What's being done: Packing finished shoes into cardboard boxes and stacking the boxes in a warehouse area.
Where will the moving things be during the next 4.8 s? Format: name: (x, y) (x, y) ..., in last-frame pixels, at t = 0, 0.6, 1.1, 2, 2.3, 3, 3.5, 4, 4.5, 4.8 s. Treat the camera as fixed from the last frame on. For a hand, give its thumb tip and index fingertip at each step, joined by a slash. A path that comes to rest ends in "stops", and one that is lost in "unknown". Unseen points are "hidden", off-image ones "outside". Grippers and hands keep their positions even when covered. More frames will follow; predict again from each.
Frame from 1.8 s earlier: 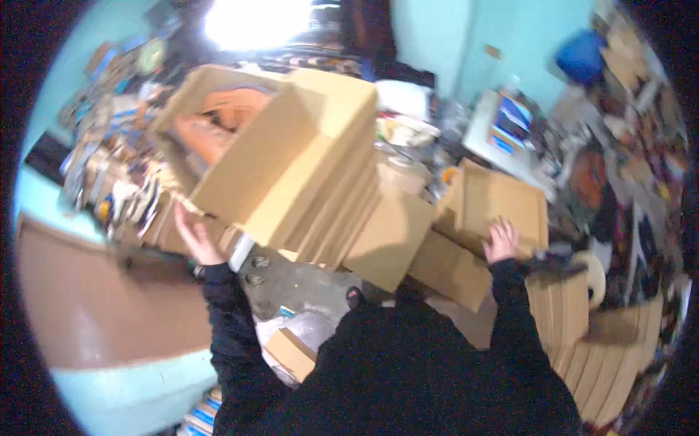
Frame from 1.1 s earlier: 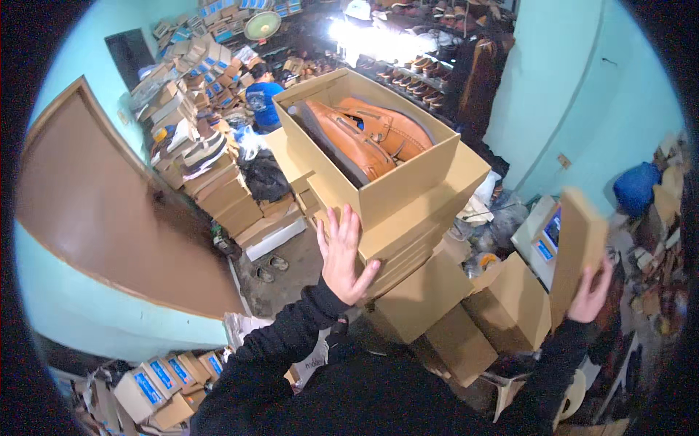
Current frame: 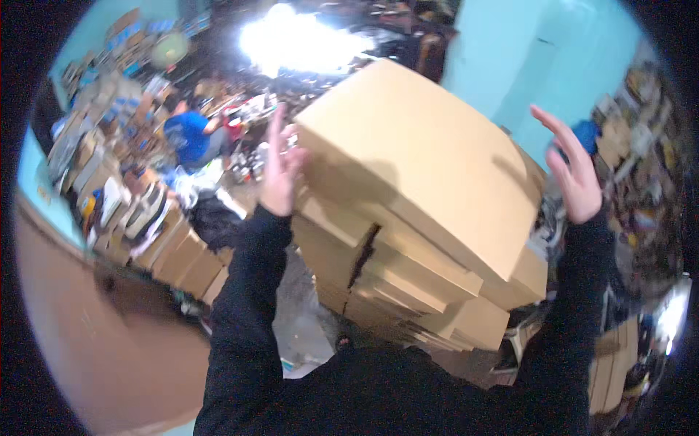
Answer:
cardboard shoebox with brown shoes: (399, 207) (408, 210) (409, 208) (396, 214) (396, 217) (409, 221) (453, 197) stops
cardboard shoebox lid: (421, 163) (447, 155) (438, 154) (419, 146) (420, 150) (425, 161) (448, 152) stops
left hand: (307, 149)/(278, 110) (284, 146)/(279, 111) (284, 142)/(273, 92) (307, 160)/(299, 109) (309, 152)/(305, 111) (289, 150)/(286, 119) (222, 243)/(212, 234) (485, 357)/(482, 354) (511, 358)/(508, 358) (583, 325)/(581, 332)
right hand: (544, 154)/(541, 110) (472, 239)/(512, 193) (494, 204)/(510, 172) (522, 146)/(516, 128) (508, 141)/(497, 128) (495, 149)/(489, 139) (620, 393)/(628, 376) unknown

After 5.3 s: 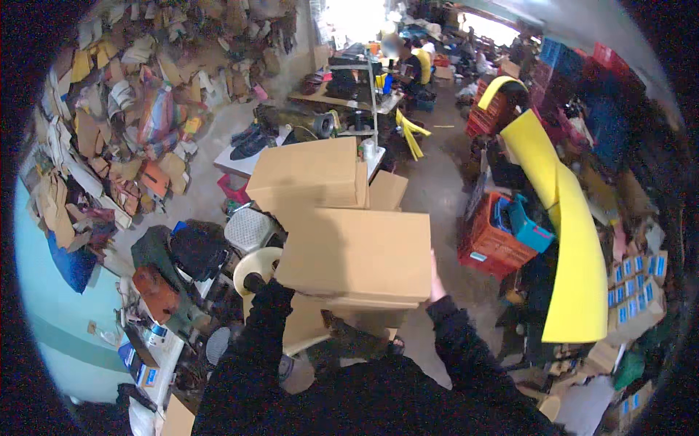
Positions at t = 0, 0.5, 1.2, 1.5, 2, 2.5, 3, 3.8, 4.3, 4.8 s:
bunch of closed cardboard shoeboxes: (355, 255) (366, 251) (246, 293) (257, 295) (266, 295) (262, 289) (265, 292) (245, 292) stops
bunch of closed cardboard shoeboxes: hidden hidden (353, 275) (353, 275) (353, 275) (353, 275) (353, 275) (354, 284) (385, 282) (392, 279)
left hand: (300, 234)/(315, 232) (279, 255)/(291, 243) (205, 306)/(219, 303) (216, 306)/(229, 306) (230, 315)/(241, 313) (222, 305)/(231, 302) (212, 305)/(216, 301) (335, 332)/(340, 334) (344, 317)/(351, 314) (362, 309)/(343, 306)
right hand: (434, 251)/(414, 248) (430, 254)/(409, 260) (299, 269)/(285, 276) (296, 297)/(306, 276) (308, 298)/(325, 275) (306, 312)/(319, 290) (341, 315)/(343, 311) (399, 285)/(404, 287) (438, 279)/(440, 280) (445, 283)/(435, 283)

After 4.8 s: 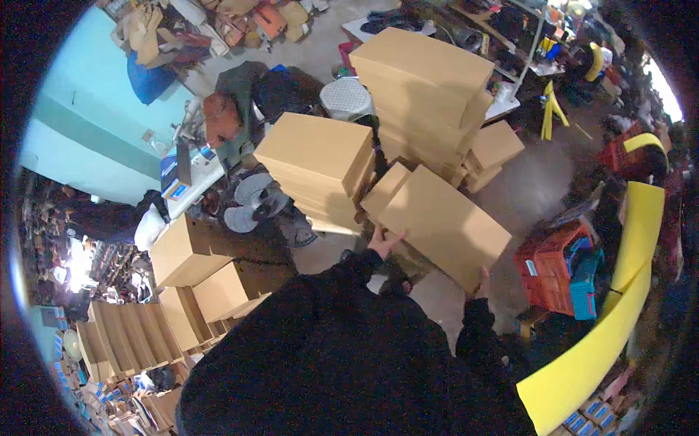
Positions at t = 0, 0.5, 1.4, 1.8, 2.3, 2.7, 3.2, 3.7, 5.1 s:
bunch of closed cardboard shoeboxes: (446, 227) (393, 166) (308, 131) stops
closed cardboard shoebox: hidden hidden (406, 202) (423, 219) (415, 210) (415, 210) (415, 210) (401, 226) (414, 227)
closed cardboard shoebox: (421, 63) (421, 63) (421, 63) (421, 63) (421, 63) (421, 63) (421, 63) (421, 63) (413, 31)
left hand: (400, 233)/(387, 218) (300, 180)/(301, 160) (247, 135)/(260, 132) (235, 133)/(241, 127) (269, 231)/(267, 225) (312, 273)/(309, 270) (379, 251)/(381, 250) (404, 261)/(395, 262) (422, 52)/(407, 48)
right hand: (486, 269)/(478, 261) (481, 227)/(463, 213) (432, 194)/(438, 194) (447, 263)/(447, 275) (426, 316)/(429, 320) (452, 329)/(454, 328) (466, 215)/(468, 217) (438, 232)/(438, 226) (503, 28)/(483, 23)

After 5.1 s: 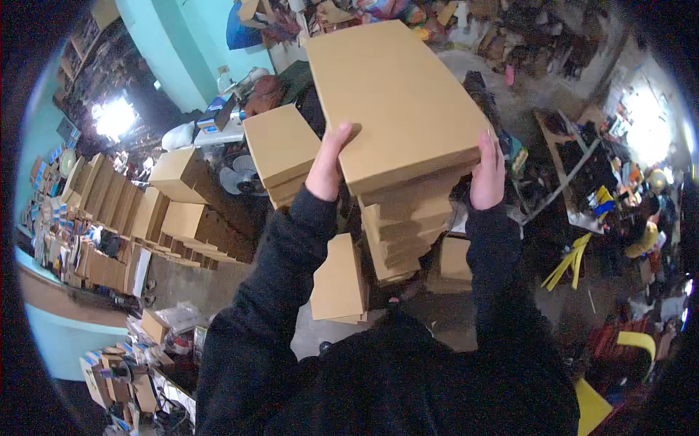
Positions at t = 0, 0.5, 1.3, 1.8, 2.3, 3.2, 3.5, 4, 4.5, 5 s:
closed cardboard shoebox: (336, 278) (336, 278) (336, 278) (336, 278) (336, 278) (342, 294) (335, 297) (320, 295) (215, 286) (252, 115)
closed cardboard shoebox: (395, 106) (402, 123) (398, 117) stops
left hand: (340, 128)/(354, 119) (339, 141)/(349, 137) (339, 155)/(355, 147) (323, 208)/(319, 196) (327, 324)/(322, 315) (330, 325)/(326, 315) (312, 306)/(317, 304) (291, 315)/(298, 300) (194, 316)/(203, 306) (220, 147)/(223, 133)
right hand: (484, 135)/(476, 124) (466, 142)/(456, 136) (474, 131)/(464, 111) (510, 143)/(503, 126) (441, 299)/(443, 297) (364, 328)/(376, 324) (367, 328)/(374, 325) (382, 324)/(383, 322) (409, 340)/(416, 339) (284, 156)/(318, 120)

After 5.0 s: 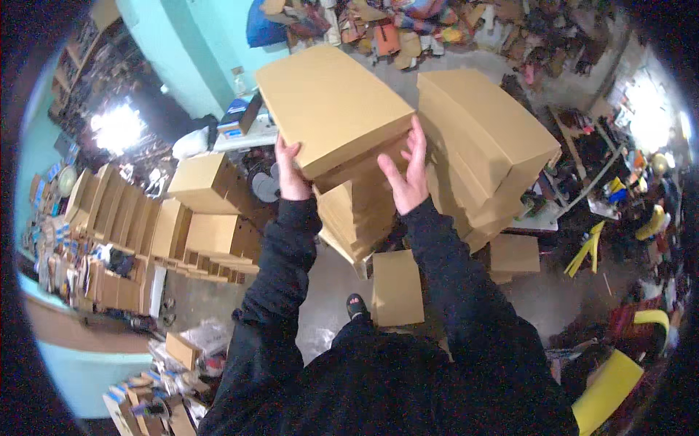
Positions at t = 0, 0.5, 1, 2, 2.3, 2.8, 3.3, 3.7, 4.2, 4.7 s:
closed cardboard shoebox: (335, 112) (360, 122) (359, 118) (354, 129) stops
left hand: (291, 149)/(286, 133) (353, 173)/(333, 160) (318, 196)/(302, 184) (317, 300)/(318, 299) (320, 335)/(321, 333) (309, 338)/(309, 336) (283, 368)/(282, 368) (285, 360)/(286, 358) (282, 363)/(284, 362) (294, 367)/(293, 366)
right hand: (385, 160)/(417, 123) (402, 147)/(440, 139) (396, 133)/(436, 131) (434, 321)/(447, 317) (442, 343)/(450, 340) (440, 348)/(448, 346) (409, 367)/(417, 364) (402, 364)/(411, 362) (403, 382)/(412, 379) (417, 360)/(424, 357)

